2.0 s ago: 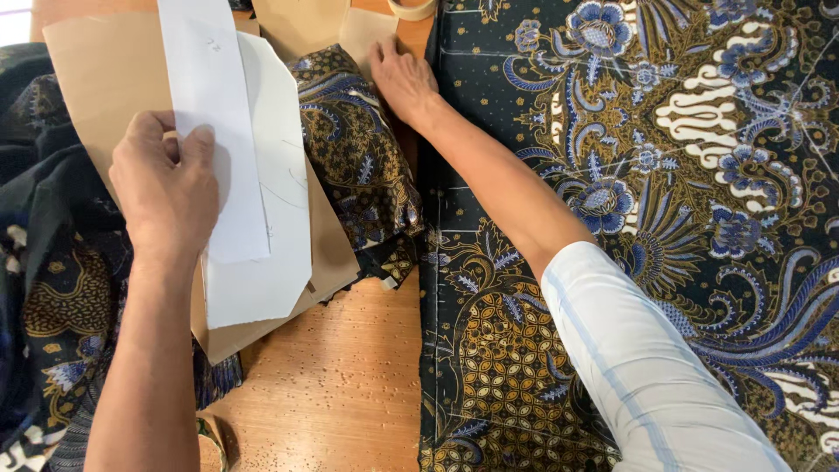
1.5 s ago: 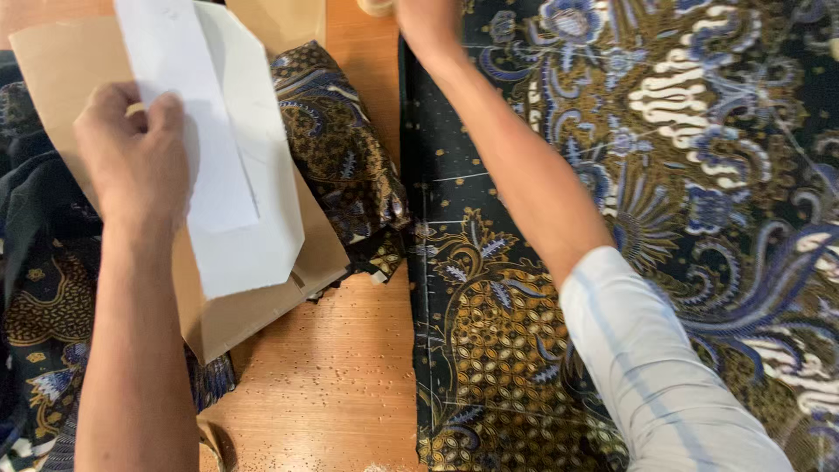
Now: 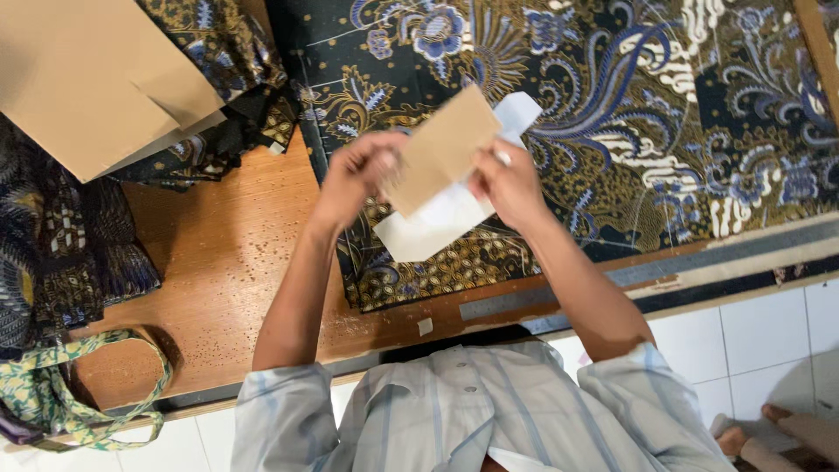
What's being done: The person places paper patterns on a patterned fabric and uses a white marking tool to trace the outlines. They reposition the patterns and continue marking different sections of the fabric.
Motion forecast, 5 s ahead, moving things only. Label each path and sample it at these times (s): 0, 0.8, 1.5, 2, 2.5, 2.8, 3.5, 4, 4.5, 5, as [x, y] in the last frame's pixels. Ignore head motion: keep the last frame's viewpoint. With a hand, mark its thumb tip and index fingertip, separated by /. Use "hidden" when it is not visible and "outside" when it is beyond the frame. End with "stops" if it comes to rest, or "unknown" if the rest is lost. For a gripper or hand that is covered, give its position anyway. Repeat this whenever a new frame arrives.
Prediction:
long narrow white paper pattern: [475, 164] [471, 156] [471, 156] [471, 156] [482, 157] [472, 148] [488, 125] [527, 132] [706, 158] [764, 138]
cream paper pattern with clipped corners: [435, 226] [455, 205] [455, 205] [455, 205] [479, 198] [477, 194] [492, 175] [525, 184] [689, 174] [753, 128]
small brown cardboard pattern: [439, 149] [356, 13] outside outside outside outside hidden hidden hidden hidden
long wooden ruler: [819, 46] [819, 46] [819, 46] [819, 46] [819, 46] [819, 46] [819, 46] [837, 0] outside outside
white tailor's chalk: [502, 157] hidden hidden [469, 80] hidden hidden hidden hidden hidden hidden
left hand: [392, 158]/[398, 141] [335, 41]/[331, 11] outside outside [458, 216]/[428, 177] [456, 202]/[431, 181] [485, 188]/[452, 153] [523, 190]/[509, 193] [699, 190]/[689, 180] [777, 164]/[736, 146]
right hand: [476, 155]/[472, 157] [384, 3]/outside unknown

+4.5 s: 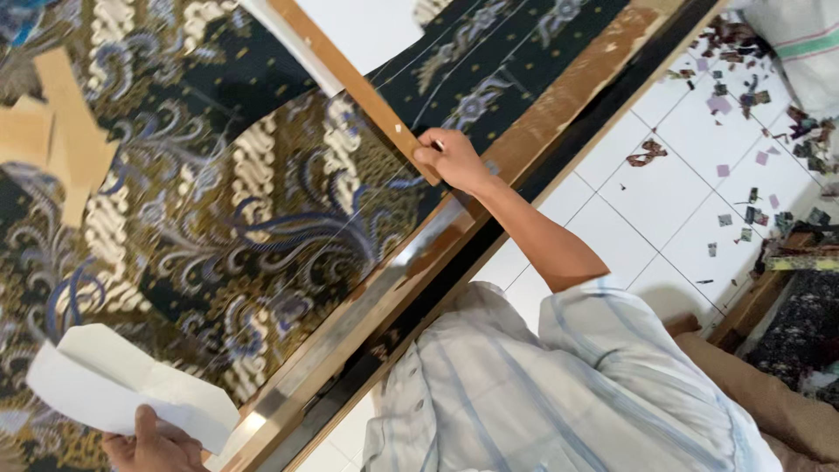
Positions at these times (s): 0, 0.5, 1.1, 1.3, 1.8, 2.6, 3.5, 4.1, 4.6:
long narrow white paper pattern: [105, 397] [193, 314] [136, 343] [94, 383] [125, 367] [139, 354] stops
cream paper pattern with clipped corners: [155, 380] [206, 292] [320, 175] [337, 183] [327, 185] [320, 202] [332, 187] [336, 194] [334, 198]
long wooden ruler: [334, 63] [423, 45] [426, 101] stops
white tailor's chalk: hidden hidden [387, 185] [396, 187] [384, 184] hidden hidden [515, 43] [509, 46]
left hand: [145, 407]/[126, 407] [215, 328]/[175, 335] [168, 373]/[155, 374] [130, 415]/[112, 416] [152, 403]/[137, 393] [184, 350]/[164, 345] [311, 257]/[289, 246] [313, 255]/[293, 243] [419, 132]/[401, 118]
right hand: [419, 154]/[423, 157] [403, 128]/[405, 131] [360, 198]/[354, 183] [368, 191]/[359, 179] [359, 192]/[351, 180] unknown

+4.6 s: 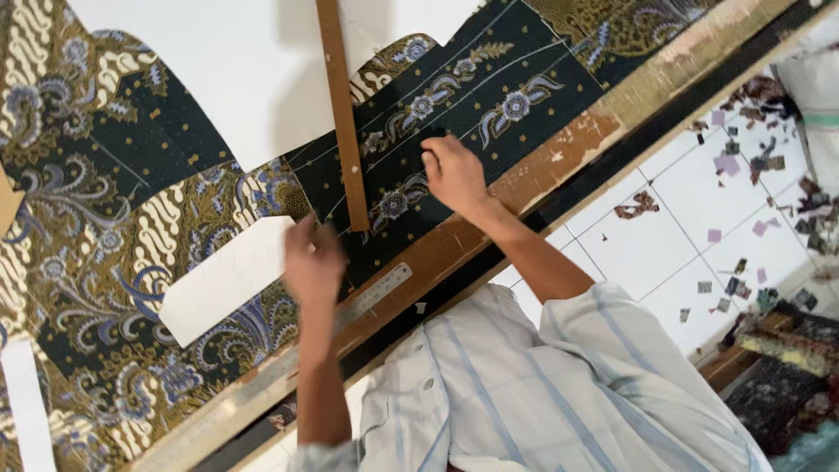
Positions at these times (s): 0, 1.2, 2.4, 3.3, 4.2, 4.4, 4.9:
long wooden ruler: [340, 92] outside outside stops
large white shirt-body paper pattern: [269, 59] [269, 59] outside outside [357, 28] [365, 34] [360, 45]
left hand: [318, 236]/[302, 219] [395, 151]/[379, 140] [297, 131]/[268, 127] [307, 135]/[282, 129] [324, 129]/[306, 121] [333, 133]/[325, 117] [329, 117]/[303, 108]
right hand: [428, 153]/[427, 144] outside [462, 5]/outside outside outside [461, 8]/outside [455, 27]/[448, 4]

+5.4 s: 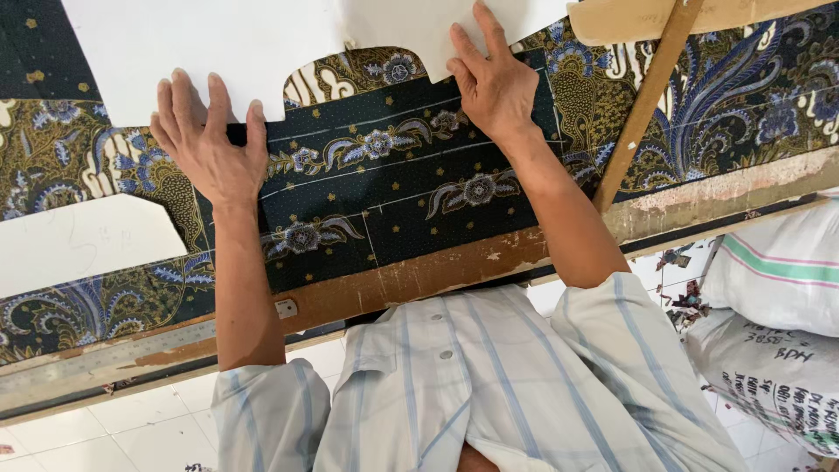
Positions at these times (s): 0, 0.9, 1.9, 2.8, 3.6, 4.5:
large white shirt-body paper pattern: [308, 24] [329, 31] [335, 31] [333, 12] [344, 18] [313, 29]
left hand: [256, 109]/[223, 80] [249, 104]/[215, 78] [119, 101]/[67, 92] unknown
right hand: [454, 65]/[457, 33] [454, 63]/[458, 31] [457, 64]/[456, 35] [449, 60]/[450, 33] [458, 58]/[460, 31] [364, 110]/[357, 91]

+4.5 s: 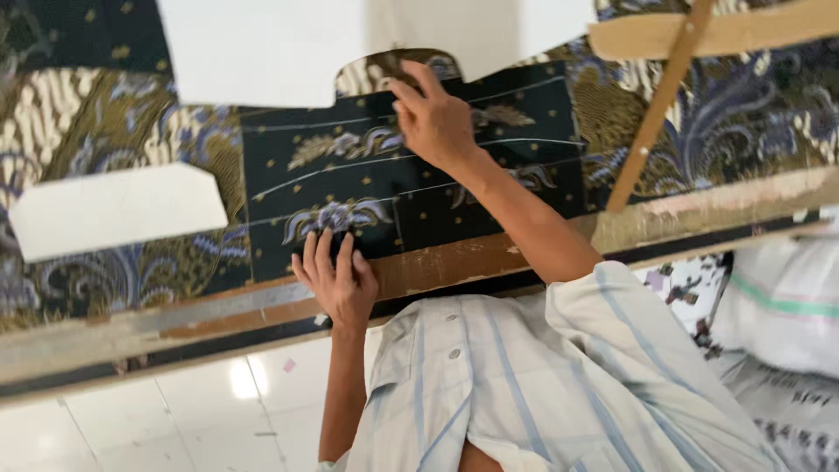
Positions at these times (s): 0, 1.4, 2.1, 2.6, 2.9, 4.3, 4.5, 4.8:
large white shirt-body paper pattern: [367, 26] outside outside [385, 16] [382, 24] [246, 19] [245, 16] [240, 2]
left hand: [355, 246]/[350, 231] [489, 55]/[479, 48] [506, 68]/[502, 44] [334, 139]/[324, 120] [291, 114]/[290, 85] [269, 65]/[266, 65] [261, 61]/[260, 60] [250, 54]/[251, 52]

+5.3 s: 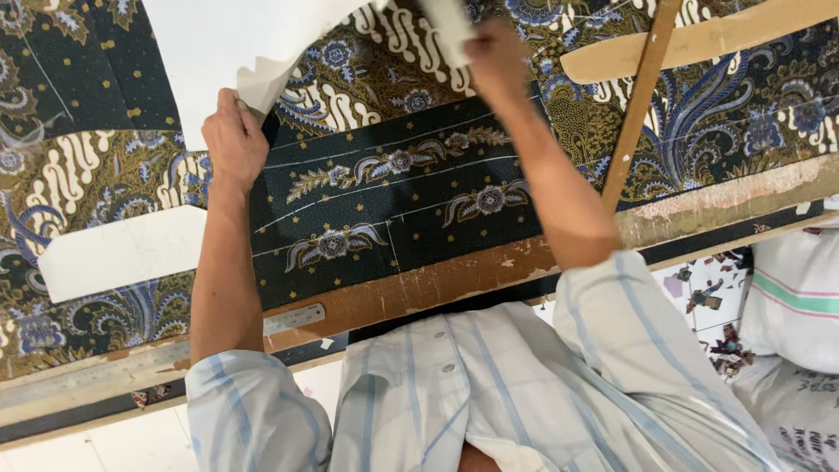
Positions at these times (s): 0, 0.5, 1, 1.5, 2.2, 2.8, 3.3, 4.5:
large white shirt-body paper pattern: [243, 37] [353, 69] [339, 81] [364, 77] [354, 42] outside outside outside
small white paper strip: [448, 29] [665, 82] stops
left hand: [241, 100]/[241, 101] [284, 128]/[278, 115] [302, 137]/[293, 128] [310, 133]/[278, 114] [313, 136]/[275, 110] [315, 135]/[278, 110] [312, 133]/[274, 107] [305, 140]/[266, 111]
right hand: [479, 49]/[476, 48] [664, 121]/[667, 113] [470, 96]/[482, 73] stops

